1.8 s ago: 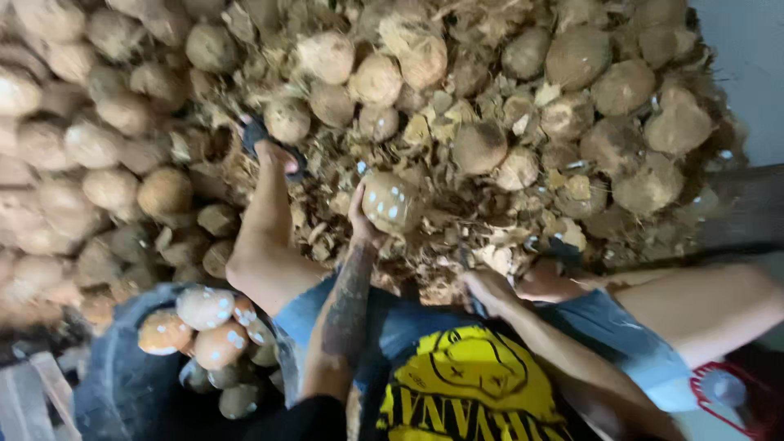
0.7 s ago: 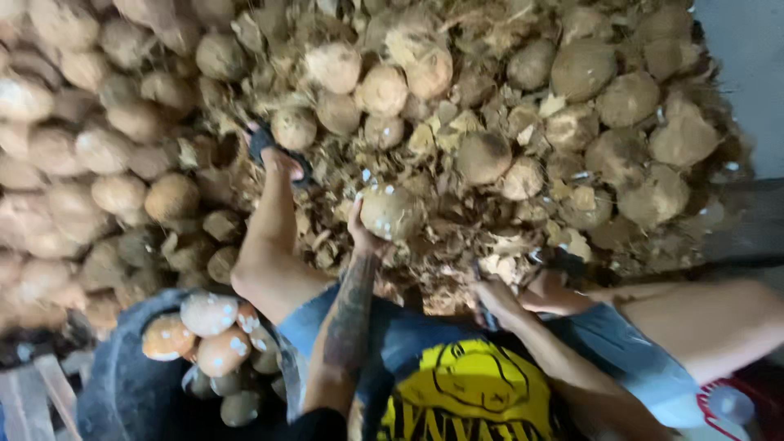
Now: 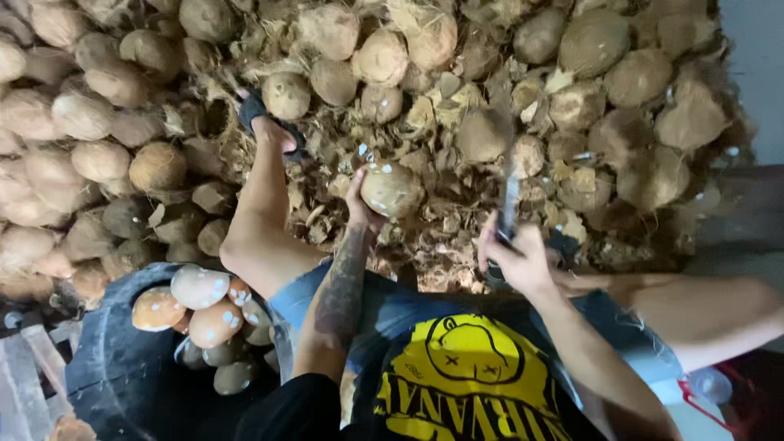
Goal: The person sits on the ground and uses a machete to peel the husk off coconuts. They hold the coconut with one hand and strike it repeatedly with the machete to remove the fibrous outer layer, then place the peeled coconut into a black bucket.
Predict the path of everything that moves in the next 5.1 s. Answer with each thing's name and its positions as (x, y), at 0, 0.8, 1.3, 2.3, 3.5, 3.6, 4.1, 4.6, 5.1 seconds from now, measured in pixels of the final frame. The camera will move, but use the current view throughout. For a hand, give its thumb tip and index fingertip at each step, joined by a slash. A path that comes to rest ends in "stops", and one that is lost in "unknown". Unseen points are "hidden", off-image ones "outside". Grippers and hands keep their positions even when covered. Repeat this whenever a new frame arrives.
curved machete: (510, 190) (432, 223) (461, 199) (615, 270) (447, 231) (451, 218) (467, 265) (457, 230) (524, 266)
white-spotted peeled coconut: (391, 190) (395, 192) (397, 189) (395, 190) (397, 195) (395, 200) (376, 182) (400, 201) (399, 193)
left hand: (364, 173)/(381, 174) (367, 175)/(384, 174) (373, 168)/(389, 171) (367, 168)/(387, 170) (369, 176)/(387, 177) (367, 178)/(387, 177) (342, 182)/(366, 171) (380, 177)/(392, 180) (373, 173)/(390, 179)
right hand: (478, 253)/(485, 272) (451, 269)/(456, 275) (459, 279)/(464, 283) (473, 247)/(473, 265) (447, 282)/(462, 288) (458, 276)/(475, 293) (455, 266)/(463, 294) (466, 279)/(475, 286) (459, 269)/(465, 275)

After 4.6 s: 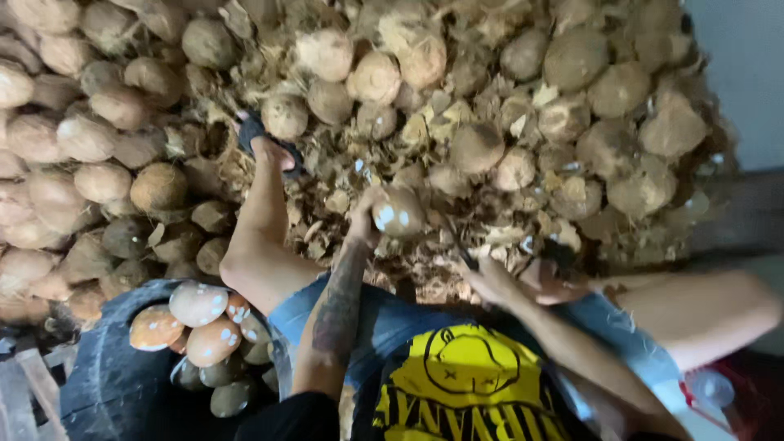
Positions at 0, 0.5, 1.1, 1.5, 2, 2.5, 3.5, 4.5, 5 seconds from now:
curved machete: (454, 239) (524, 271) (459, 214) (477, 218) (415, 245) (446, 189) hidden hidden (423, 212)
white-spotted peeled coconut: (398, 212) (397, 204) (388, 201) (385, 196) (393, 199) (383, 209) (204, 278) (159, 371) (159, 371)
left hand: (379, 189)/(390, 192) (372, 186)/(389, 191) (360, 193)/(375, 186) (356, 181)/(378, 182) (373, 174)/(375, 180) (365, 188)/(386, 188) (141, 344)/(181, 298) (132, 440)/(160, 400) (113, 219)/(156, 192)
right hand: (465, 287)/(474, 294) (457, 277)/(463, 282) (445, 277)/(451, 276) (446, 273)/(450, 275) (438, 281)/(445, 268) (452, 242)/(469, 219) (200, 260)/(186, 247) (188, 348)/(161, 348) (325, 119)/(313, 102)

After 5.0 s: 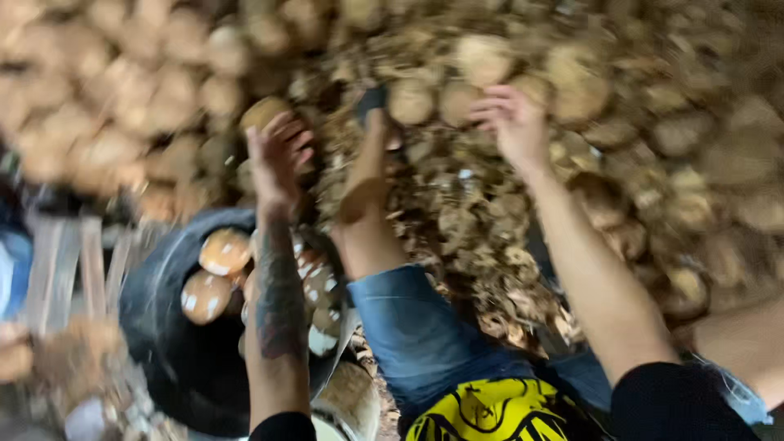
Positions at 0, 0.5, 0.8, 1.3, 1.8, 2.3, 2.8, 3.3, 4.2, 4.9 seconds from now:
curved machete: (541, 251) (533, 239) (532, 241) (640, 303) (664, 292) (559, 310) (536, 264) (539, 269) (639, 304) (623, 357)
round brown coconut: (597, 202) (597, 202) (597, 202) (599, 203) (532, 205) (499, 213) (497, 216) (500, 221) (493, 222) (500, 221)
left hand: (250, 134)/(289, 122) (507, 128)/(526, 150) (549, 146)/(547, 159) (609, 234)/(602, 187) (515, 181)/(530, 191) (474, 190)/(490, 189) (478, 194)/(490, 193) (481, 200)/(495, 200) (469, 203)/(490, 210) (470, 196)/(491, 199)
right hand: (483, 120)/(480, 99) (533, 296)/(549, 278) (537, 301)/(554, 267) (625, 353)/(625, 342) (619, 333)/(618, 348) (537, 336)/(538, 350) (531, 331)/(535, 346) (525, 319)/(531, 309) (585, 335)/(585, 348) (536, 321)/(539, 329)

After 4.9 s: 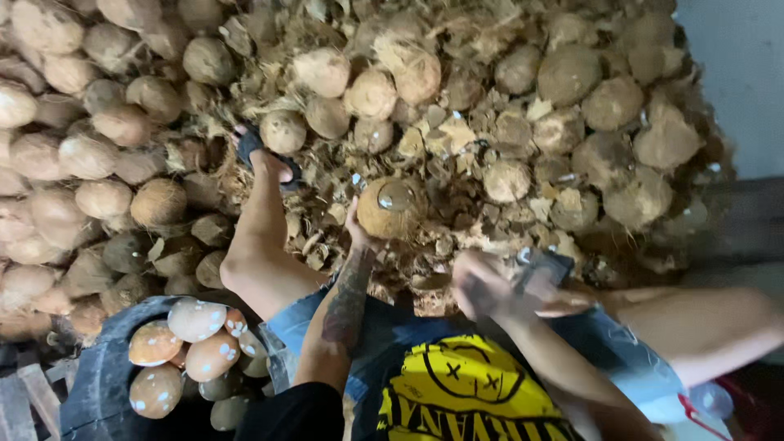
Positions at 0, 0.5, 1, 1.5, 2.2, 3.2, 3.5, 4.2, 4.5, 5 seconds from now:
curved machete: (527, 282) (585, 344) (618, 340) (595, 271) (445, 258) (445, 229) (462, 225) (458, 226) (429, 241) (424, 232)
left hand: (354, 200)/(377, 193) (357, 202)/(382, 194) (363, 201)/(382, 191) (369, 204)/(387, 195) (364, 201)/(383, 198) (364, 203)/(383, 196) (368, 229)/(383, 188) (360, 202)/(380, 197) (368, 199)/(382, 198) (360, 193)/(377, 192)
right hand: (449, 284)/(455, 289) (466, 294)/(472, 275) (462, 295)/(467, 279) (463, 288)/(464, 288) (443, 295)/(450, 286) (439, 289)/(450, 288) (452, 280)/(461, 287) (456, 277)/(467, 293) (443, 286)/(449, 267) (463, 289)/(466, 304)

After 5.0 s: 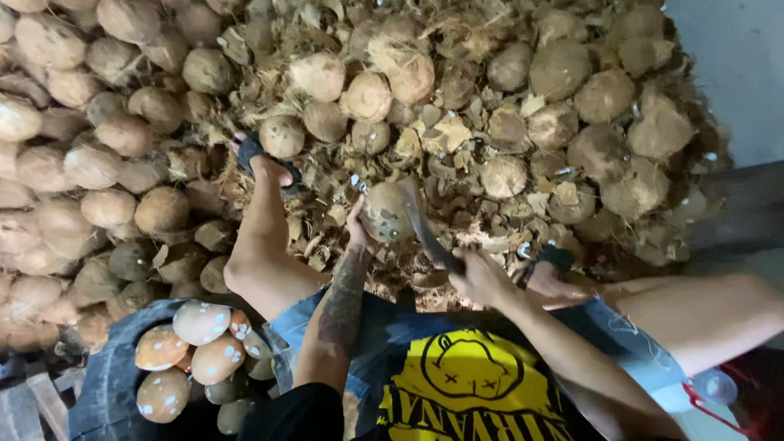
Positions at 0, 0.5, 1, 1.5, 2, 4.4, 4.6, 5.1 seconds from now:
curved machete: (424, 230) (574, 337) (572, 183) (485, 206) (434, 242) (435, 239) (462, 231) (467, 219)
round brown coconut: (390, 212) (395, 215) (406, 214) (388, 205) (397, 216) (398, 216) (399, 212) (382, 204)
left hand: (361, 193)/(378, 193) (375, 200)/(390, 199) (371, 205)/(400, 204) (352, 201)/(376, 196) (370, 202)/(388, 203) (376, 202)/(390, 202) (369, 200)/(386, 199) (356, 203)/(377, 194)
right hand: (463, 286)/(466, 301) (468, 277)/(471, 278) (489, 284)/(486, 301) (468, 265)/(475, 301) (447, 303)/(466, 310) (447, 294)/(457, 302) (451, 289)/(458, 290) (458, 273)/(472, 302)

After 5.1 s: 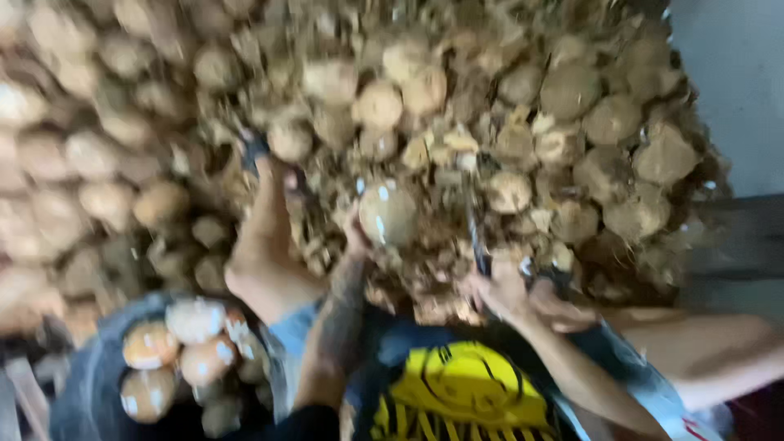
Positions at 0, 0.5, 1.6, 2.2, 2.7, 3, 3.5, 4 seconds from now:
curved machete: (475, 230) (453, 251) (444, 245) (473, 278) (442, 252) (453, 293) (431, 272) (453, 206)
round brown coconut: (390, 212) (404, 235) (402, 226) (410, 237) (400, 225) (398, 221) (391, 220) (390, 223)
left hand: (364, 210)/(385, 202) (383, 213)/(398, 210) (379, 210)/(391, 210) (392, 218)/(399, 208) (377, 205)/(397, 206) (366, 200)/(390, 197) (359, 204)/(384, 201) (365, 206)/(386, 203)
right hand: (464, 284)/(478, 314) (454, 311)/(465, 332) (458, 308)/(451, 291) (467, 309)/(480, 330) (454, 303)/(465, 307) (450, 311)/(460, 294) (447, 294)/(461, 291) (455, 253)/(470, 249)

